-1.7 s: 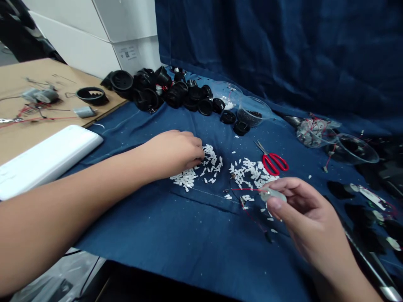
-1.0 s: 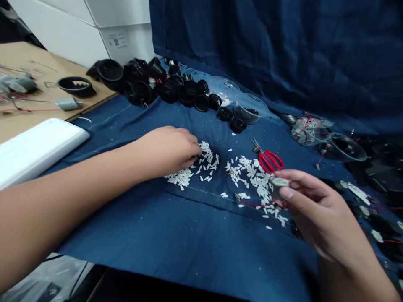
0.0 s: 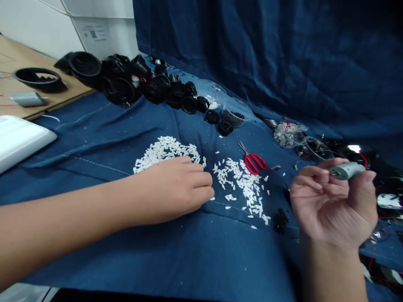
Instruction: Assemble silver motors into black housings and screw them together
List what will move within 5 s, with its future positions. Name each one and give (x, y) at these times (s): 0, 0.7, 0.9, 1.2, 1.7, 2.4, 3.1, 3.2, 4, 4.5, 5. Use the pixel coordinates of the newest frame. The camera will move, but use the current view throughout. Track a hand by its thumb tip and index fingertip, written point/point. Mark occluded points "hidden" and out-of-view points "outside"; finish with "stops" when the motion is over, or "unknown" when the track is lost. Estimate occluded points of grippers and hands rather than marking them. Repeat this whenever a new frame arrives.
silver motor with wires: (346, 171) (330, 166) (331, 162) (317, 163) (338, 171) (255, 178) (220, 216) (221, 215) (218, 216) stops
left hand: (203, 194)/(204, 198) (197, 217)/(205, 224) (197, 217)/(205, 224) (199, 216)/(202, 224) (198, 217)/(201, 225) (203, 223)/(199, 225) (206, 219)/(204, 224) (206, 219)/(203, 223) (202, 218)/(200, 214) (204, 217)/(201, 215) (204, 217)/(204, 213)
right hand: (374, 171)/(354, 166) (334, 165)/(334, 154) (337, 161)/(337, 154) (333, 160)/(320, 161) (367, 170)/(331, 146) (257, 181)/(254, 169) (221, 225)/(223, 210) (221, 224)/(222, 210) (216, 231)/(218, 210) (212, 230)/(218, 214) (209, 228)/(218, 217)

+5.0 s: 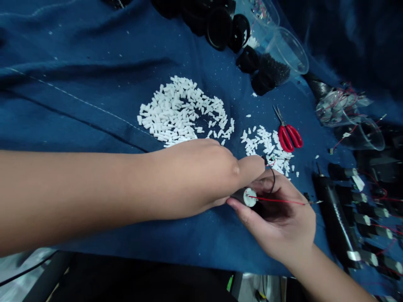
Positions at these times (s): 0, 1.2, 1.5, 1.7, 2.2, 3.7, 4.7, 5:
silver motor with wires: (245, 196) (258, 214) (252, 199) (253, 198) (256, 202) (256, 196) (250, 216) (249, 217)
left hand: (225, 190)/(230, 187) (254, 237)/(237, 227) (245, 226)/(240, 216) (245, 221)/(249, 215) (241, 219)/(256, 216) (237, 214)/(251, 216) (229, 241)/(240, 235) (228, 245)/(249, 239)
right hand: (232, 203)/(247, 195) (237, 204)/(242, 205) (241, 199)/(237, 194) (239, 201)/(235, 169) (238, 200)/(247, 159) (240, 201)/(237, 185) (234, 214)/(234, 206) (236, 213)/(234, 207)

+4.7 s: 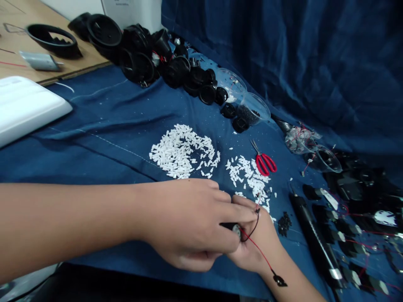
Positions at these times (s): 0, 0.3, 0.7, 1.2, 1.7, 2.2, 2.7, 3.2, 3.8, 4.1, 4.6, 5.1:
silver motor with wires: (235, 231) (235, 233) (235, 230) (226, 228) (264, 220) (277, 193) (286, 189) (281, 191) (259, 199) (261, 200) (256, 206) (261, 173)
round black housing: (221, 96) (221, 96) (221, 96) (221, 96) (221, 96) (221, 96) (219, 96) (231, 174) (239, 190) (239, 189) (241, 194) (255, 151)
left hand: (217, 251)/(226, 247) (217, 257)/(234, 250) (226, 241)/(227, 248) (217, 244)/(227, 241) (245, 222)/(240, 221) (251, 135)/(247, 133) (230, 98)/(225, 93) (254, 171)/(246, 165) (260, 174)/(254, 182) (256, 167)/(257, 182) (256, 174)/(258, 182) (287, 148)/(263, 131)
right hand: (223, 231)/(223, 225) (225, 231)/(224, 226) (221, 227)/(225, 230) (216, 225)/(216, 226) (254, 202)/(250, 219) (285, 197)/(265, 184) (302, 185)/(271, 179) (284, 198)/(274, 184) (252, 208)/(261, 194) (257, 211)/(264, 197) (254, 220)/(263, 204) (247, 224)/(252, 211)

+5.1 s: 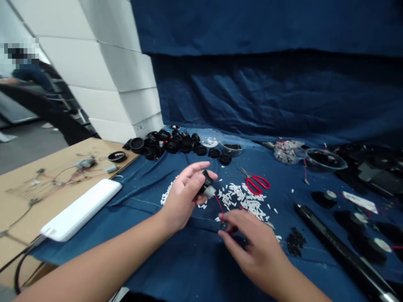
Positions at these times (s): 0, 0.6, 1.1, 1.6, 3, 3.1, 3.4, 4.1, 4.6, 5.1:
round black housing: (205, 180) (225, 245) (228, 248) (231, 252) (259, 235) (259, 251) (271, 244) stops
black electric screwdriver: (343, 253) (343, 253) (343, 253) (343, 253) (343, 253) (343, 253) (343, 253) outside outside outside
left hand: (206, 176)/(211, 167) (249, 271)/(237, 224) (253, 270)/(239, 241) (252, 267)/(227, 253) (261, 247)/(271, 224) (259, 264)/(276, 247) (305, 275)/(320, 241) (396, 288)/outside (301, 216)/(302, 217) (298, 221)/(298, 225)
right hand: (225, 234)/(220, 220) (226, 242)/(220, 227) (225, 246)/(225, 247) (225, 242)/(223, 243) outside outside outside outside outside outside

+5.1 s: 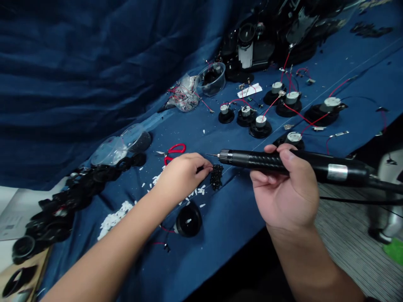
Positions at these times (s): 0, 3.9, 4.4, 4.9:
round black housing: (188, 220) (190, 228) stops
black electric screwdriver: (293, 165) (247, 205) (256, 199) (265, 192)
left hand: (209, 169)/(213, 171) (202, 239)/(192, 209) (204, 243)/(192, 211) (203, 240)/(192, 209)
right hand: (282, 150)/(284, 152) (245, 197)/(241, 202) unknown

